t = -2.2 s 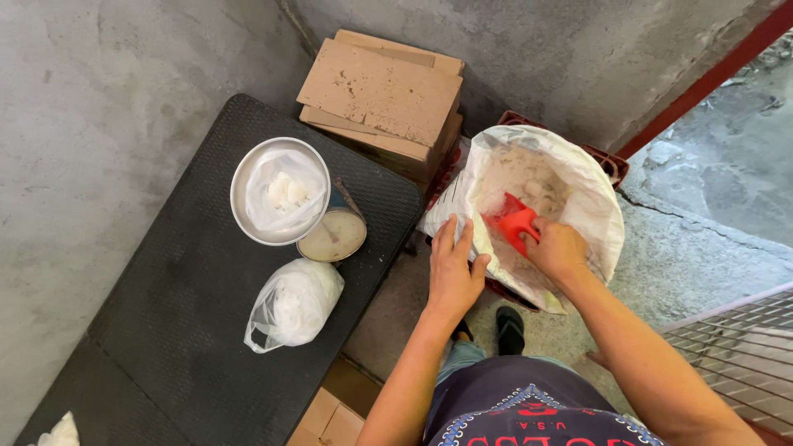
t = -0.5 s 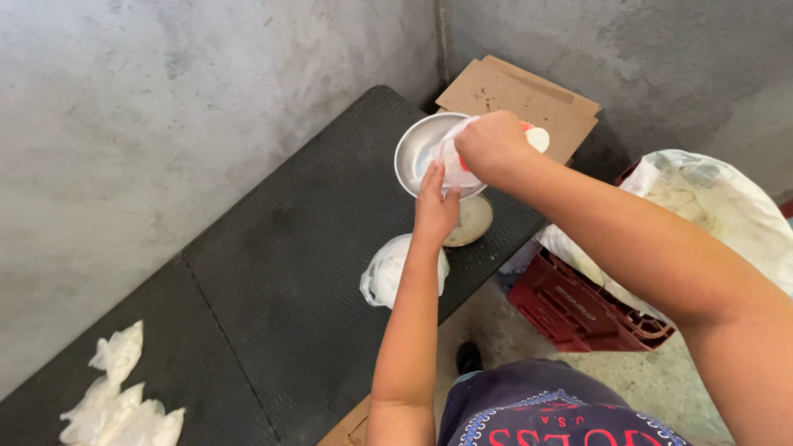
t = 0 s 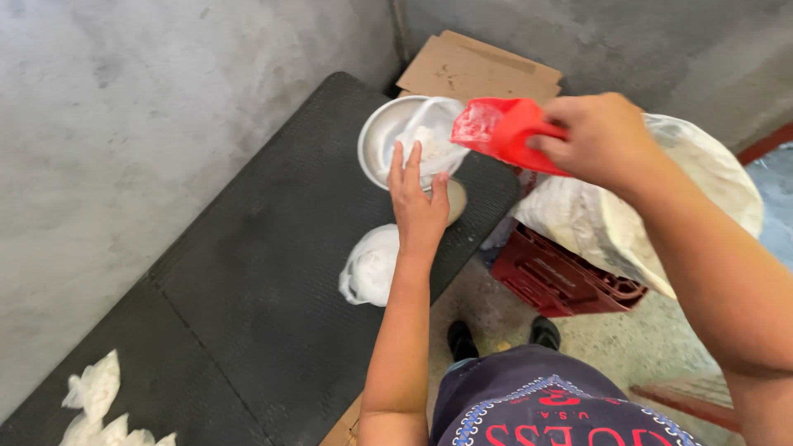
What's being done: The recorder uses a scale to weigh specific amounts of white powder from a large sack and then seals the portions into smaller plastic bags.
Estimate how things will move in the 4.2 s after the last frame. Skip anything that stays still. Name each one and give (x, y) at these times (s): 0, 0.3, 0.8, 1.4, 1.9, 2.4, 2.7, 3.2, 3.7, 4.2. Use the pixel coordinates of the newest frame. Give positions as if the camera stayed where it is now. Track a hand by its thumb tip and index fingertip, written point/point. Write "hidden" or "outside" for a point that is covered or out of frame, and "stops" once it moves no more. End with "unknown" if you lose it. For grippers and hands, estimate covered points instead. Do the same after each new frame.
red plastic scoop: (511, 133) (694, 173) (674, 197) (667, 203) (654, 231) (644, 221) (672, 222) (651, 170) (447, 136) (485, 141)
left hand: (443, 174)/(417, 143) (552, 195)/(541, 158) (634, 251)/(620, 214) (632, 252)/(614, 215) (634, 249)/(619, 215) (639, 249)/(622, 216) (644, 244)/(625, 208) (495, 179)/(469, 147) (421, 176)/(404, 154) (427, 178)/(407, 149)
right hand: (535, 144)/(548, 129) (723, 184)/(737, 189) (680, 218)/(693, 216) (682, 213)/(691, 214) (670, 247)/(682, 245) (657, 233)/(666, 232) (691, 236)/(700, 234) (693, 178)/(711, 180) (465, 143)/(471, 137) (510, 150)/(524, 141)

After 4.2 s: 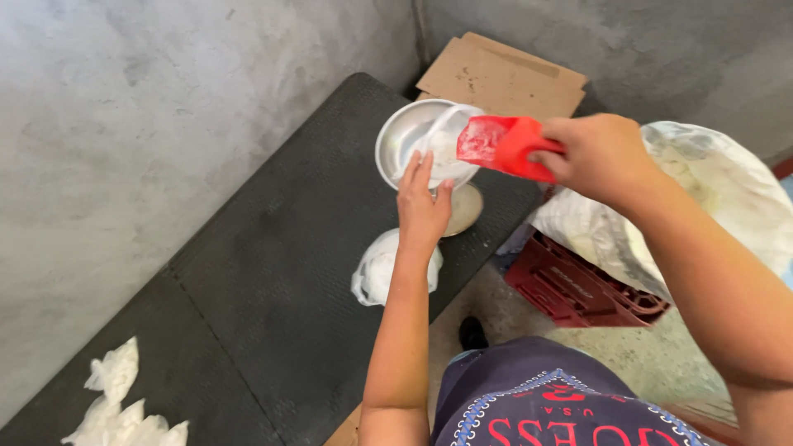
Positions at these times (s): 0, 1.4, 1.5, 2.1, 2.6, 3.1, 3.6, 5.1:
red plastic scoop: (511, 146) (672, 268) (668, 265) (665, 242) (697, 247) (742, 228) (541, 162) (748, 244)
left hand: (448, 182)/(429, 151) (622, 255)/(642, 236) (622, 249)/(641, 238) (635, 241)/(646, 242) (638, 244)/(652, 237) (618, 244)/(624, 216) (452, 199)/(435, 169) (641, 251)/(635, 217)
right hand: (537, 157)/(552, 147) (690, 281)/(702, 278) (681, 279)/(695, 276) (672, 254)/(686, 259) (709, 263)/(722, 262) (773, 250)/(783, 242) (563, 172)/(579, 160) (758, 264)/(780, 265)

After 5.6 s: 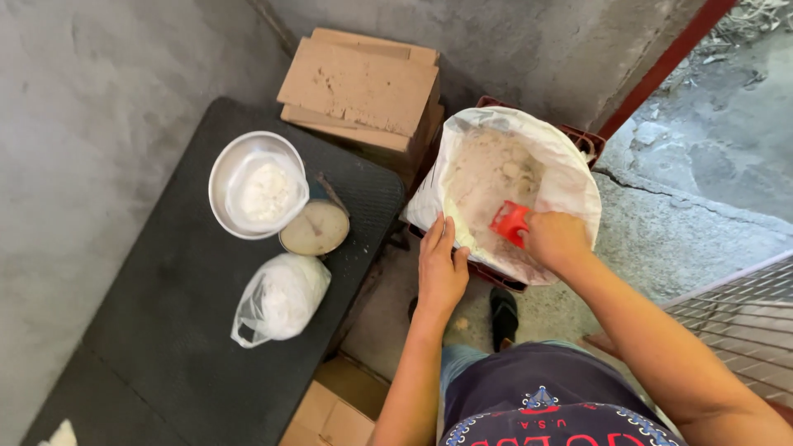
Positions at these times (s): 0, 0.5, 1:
red plastic scoop: (512, 223) (504, 215) (498, 202)
right hand: (525, 236)/(536, 234) (513, 227)/(525, 223) (507, 213)/(521, 211)

